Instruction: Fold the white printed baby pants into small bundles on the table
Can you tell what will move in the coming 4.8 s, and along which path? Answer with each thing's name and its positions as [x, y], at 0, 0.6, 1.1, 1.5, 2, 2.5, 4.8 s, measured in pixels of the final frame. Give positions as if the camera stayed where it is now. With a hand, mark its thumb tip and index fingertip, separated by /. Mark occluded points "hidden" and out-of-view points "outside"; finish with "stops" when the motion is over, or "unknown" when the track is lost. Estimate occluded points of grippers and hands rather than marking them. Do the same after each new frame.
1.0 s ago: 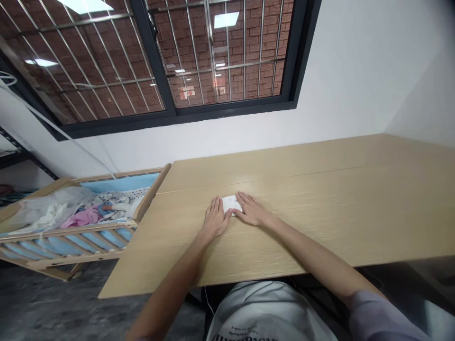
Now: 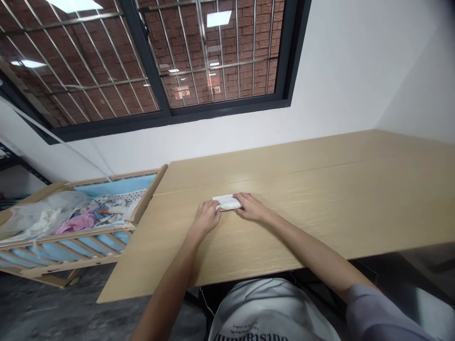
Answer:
white printed baby pants: [227, 203] [229, 211] [232, 216] [229, 211] [232, 217] [232, 214] hidden
left hand: [219, 210]/[222, 205] [221, 215]/[216, 212] [224, 221]/[221, 220] [248, 243]/[243, 232] [248, 244]/[238, 227] [222, 214]/[214, 217] [172, 319]/[176, 320]
right hand: [236, 209]/[233, 198] [226, 199]/[226, 193] [226, 202]/[224, 196] [225, 237]/[210, 224] [226, 213]/[217, 203] [230, 193]/[228, 190] [197, 319]/[187, 302]

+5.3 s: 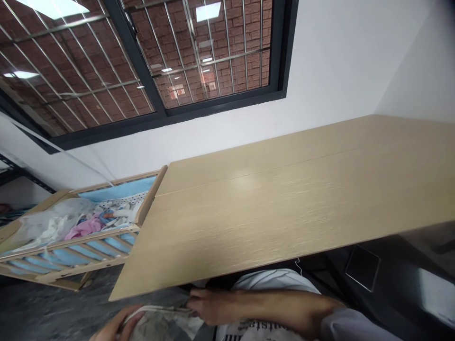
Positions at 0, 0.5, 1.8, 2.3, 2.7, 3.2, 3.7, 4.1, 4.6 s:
white printed baby pants: [187, 298] [179, 262] [232, 213] [229, 216] [228, 217] [227, 215] [215, 224] stops

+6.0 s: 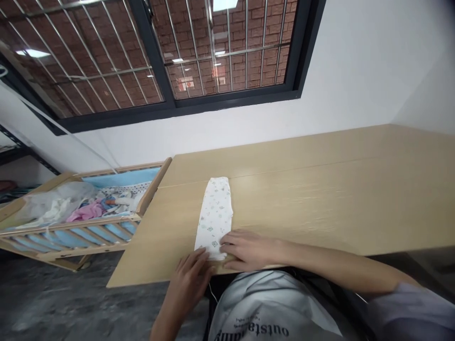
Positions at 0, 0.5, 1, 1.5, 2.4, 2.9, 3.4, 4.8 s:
white printed baby pants: [215, 217] [230, 233] [227, 213] [226, 208] [225, 211] [223, 206] [228, 212] [224, 204]
left hand: [210, 270]/[211, 256] [220, 287]/[234, 281] [211, 196]/[216, 195] [213, 197]/[215, 195] [230, 239]/[223, 224] [215, 227]/[218, 227] [216, 230]/[218, 235] [235, 209]/[226, 194]
right hand: [227, 269]/[223, 256] [255, 276]/[251, 276] [230, 193]/[229, 191] [226, 188]/[224, 184] [212, 202]/[206, 191] [228, 209]/[224, 202] [247, 224]/[246, 226] [229, 212]/[224, 195]

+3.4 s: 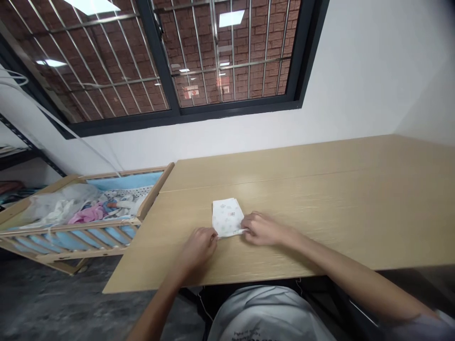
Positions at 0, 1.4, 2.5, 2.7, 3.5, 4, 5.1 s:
white printed baby pants: [227, 218] [224, 210] [229, 204] [230, 201] [236, 219] [231, 215] [235, 219]
left hand: [216, 236]/[217, 241] [235, 215]/[227, 199] [219, 210]/[222, 206] [221, 205]/[220, 203] [238, 230]/[229, 222] [252, 249]/[241, 236] [228, 218]/[221, 220]
right hand: [246, 231]/[246, 233] [230, 218]/[225, 201] [240, 209]/[234, 203] [239, 194]/[236, 182] [228, 206]/[223, 193] [230, 237]/[218, 222] [233, 208]/[234, 204]

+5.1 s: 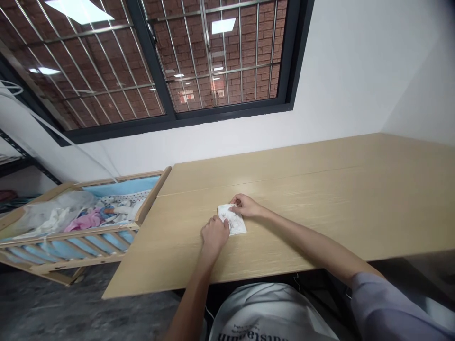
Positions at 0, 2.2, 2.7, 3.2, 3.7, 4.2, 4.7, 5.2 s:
white printed baby pants: hidden [173, 322] [134, 329] [182, 263] [226, 233] [231, 221] stops
right hand: [231, 209]/[232, 205] [197, 316]/[190, 311] [175, 336]/[171, 333] [228, 227]/[213, 219] [245, 183]/[244, 184] [243, 184]/[241, 184] unknown

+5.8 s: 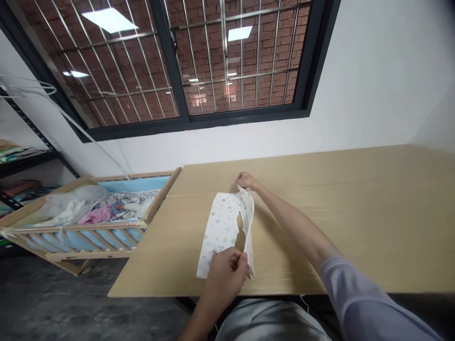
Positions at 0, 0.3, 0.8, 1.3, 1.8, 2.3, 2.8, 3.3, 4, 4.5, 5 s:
white printed baby pants: [227, 230] [222, 236] [221, 238] [220, 237] [221, 229] [220, 236] [220, 227] [231, 246] [231, 227] [232, 225] [227, 218]
left hand: [247, 252]/[246, 266] [211, 255]/[209, 275] [206, 263]/[203, 281] [208, 278]/[208, 271] [226, 300]/[227, 274] [234, 300]/[228, 273] [212, 284]/[214, 266] [214, 304]/[231, 296] [222, 206]/[221, 207] [224, 216]/[223, 210] [234, 255]/[227, 241]
right hand: [237, 186]/[237, 183] [222, 192]/[221, 190] [217, 196]/[216, 193] [208, 209]/[205, 203] [210, 263]/[200, 245] [219, 206]/[219, 196] [221, 245]/[219, 238] [252, 307]/[240, 300] [238, 205]/[233, 205] [229, 204]/[227, 196] [218, 237]/[210, 222]

